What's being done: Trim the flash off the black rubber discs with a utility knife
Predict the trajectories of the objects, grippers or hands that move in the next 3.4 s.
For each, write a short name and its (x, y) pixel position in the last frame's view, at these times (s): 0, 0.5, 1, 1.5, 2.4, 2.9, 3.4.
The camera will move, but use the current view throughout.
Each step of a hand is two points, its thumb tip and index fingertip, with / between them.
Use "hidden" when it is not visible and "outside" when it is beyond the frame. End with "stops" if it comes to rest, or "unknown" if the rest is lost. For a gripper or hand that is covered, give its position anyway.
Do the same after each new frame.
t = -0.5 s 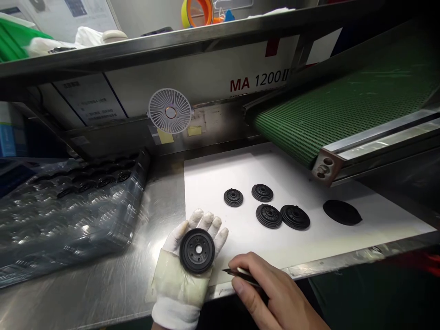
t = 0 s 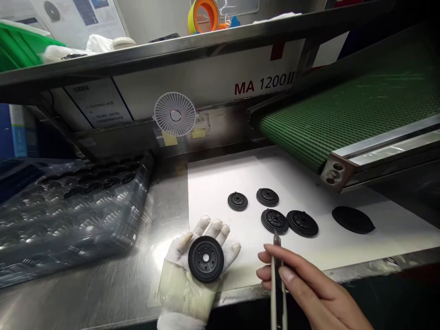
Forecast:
black rubber disc: (206, 258) (206, 261) (207, 274) (209, 279) stops
white utility knife: (278, 289) (332, 296) (292, 286) (282, 280) (272, 275) (277, 279) (271, 273)
left hand: (193, 236)/(203, 219) (193, 240)/(203, 222) (201, 237)/(204, 233) (203, 242)/(209, 234) (205, 246)/(208, 240) stops
right hand: (284, 271)/(267, 250) (284, 267)/(274, 251) (238, 270)/(239, 274) (230, 270)/(232, 274) (225, 270)/(229, 278) (227, 267)/(230, 274) (226, 266)/(229, 275)

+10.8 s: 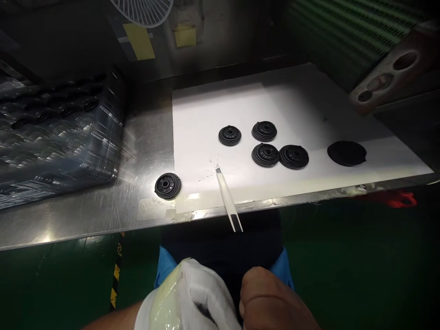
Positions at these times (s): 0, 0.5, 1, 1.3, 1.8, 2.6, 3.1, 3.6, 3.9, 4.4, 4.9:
black rubber disc: (168, 186) (168, 186) (168, 186) (171, 183) (169, 180) (188, 187) (192, 196) stops
white utility knife: (229, 200) (229, 200) (229, 200) (234, 202) (256, 208) (343, 183) (284, 163) (271, 175) (270, 175) (265, 176) (262, 173)
left hand: outside (230, 307)/(241, 278) unknown

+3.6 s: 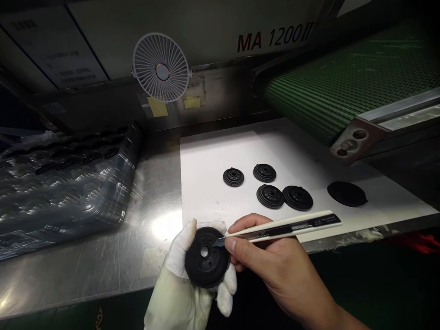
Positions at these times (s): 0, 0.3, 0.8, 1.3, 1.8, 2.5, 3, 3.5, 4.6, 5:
black rubber disc: (207, 257) (207, 255) (207, 257) (208, 255) (215, 247) (212, 254) (207, 255) (236, 260) (162, 208) (149, 199)
white utility knife: (280, 229) (280, 228) (275, 229) (272, 226) (291, 233) (282, 246) (269, 242) (280, 209) hidden (401, 249)
black rubber disc: (270, 196) (270, 196) (270, 196) (270, 196) (270, 196) (270, 196) (270, 196) (270, 196) (270, 196) (236, 208)
left hand: (200, 220)/(234, 238) (202, 219)/(235, 241) (198, 221)/(237, 245) (197, 220)/(231, 233) (226, 235)/(223, 228) (224, 256)/(221, 227) (221, 260)/(216, 229) (263, 271)/(256, 228) (168, 212)/(165, 203) (307, 211)/(291, 185)
right hand: (227, 236)/(229, 236) (226, 234)/(229, 237) (225, 236)/(227, 239) (226, 235)/(229, 238) (253, 227)/(249, 226) (236, 242)/(236, 242) (231, 247)/(232, 246) (260, 233)/(257, 233) unknown

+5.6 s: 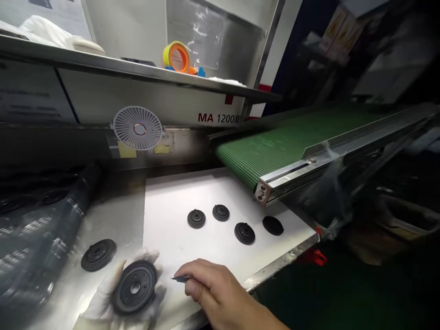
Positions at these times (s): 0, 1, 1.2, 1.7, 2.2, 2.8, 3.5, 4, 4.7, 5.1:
white utility knife: (184, 279) (178, 291) (181, 291) (178, 287) (176, 288) (169, 301) (170, 295) (173, 287) (171, 291) (166, 298)
black rubber disc: (135, 288) (157, 290) (161, 281) (156, 290) (149, 292) (149, 292) (148, 291) (148, 290) (149, 289) (150, 287)
left hand: (138, 266)/(144, 252) (153, 258)/(152, 248) (158, 254)/(159, 241) (152, 252)/(155, 245) (145, 263)/(153, 243) (144, 263)/(149, 244) (142, 258)/(143, 249) (143, 263)/(147, 245) (147, 259)/(148, 247) (145, 259)/(150, 242)
right hand: (190, 281)/(176, 281) (185, 290)/(187, 309) (188, 292)/(188, 311) (185, 286)/(186, 301) (181, 291)/(180, 306) (176, 301)/(175, 319) (176, 296)/(177, 316) (177, 292)/(175, 304) (178, 289)/(178, 306) (175, 295)/(172, 313)

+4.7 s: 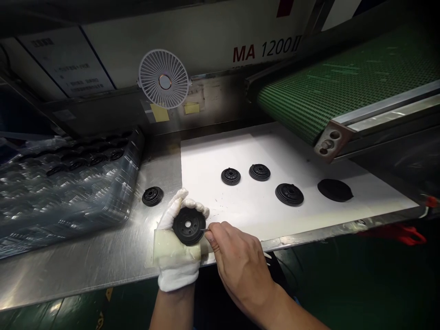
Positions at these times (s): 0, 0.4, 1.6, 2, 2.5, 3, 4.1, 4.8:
white utility knife: (206, 230) (203, 235) (202, 238) (199, 238) (202, 234) stops
black rubber disc: (189, 225) (190, 224) (188, 226) (186, 225) (184, 227) (183, 228) (179, 225) (183, 227)
left hand: (183, 202)/(183, 194) (182, 203)/(185, 191) (180, 205)/(185, 190) (178, 201)/(177, 195) (176, 200)/(176, 194) (174, 208)/(180, 196) (171, 202)/(172, 196) (177, 204)/(176, 200)
right hand: (212, 230)/(214, 242) (210, 234)/(209, 246) (207, 240)/(206, 252) (205, 240)/(205, 252) (208, 236)/(207, 249) (209, 235)/(208, 248) (205, 232)/(207, 247) (208, 232)/(211, 245)

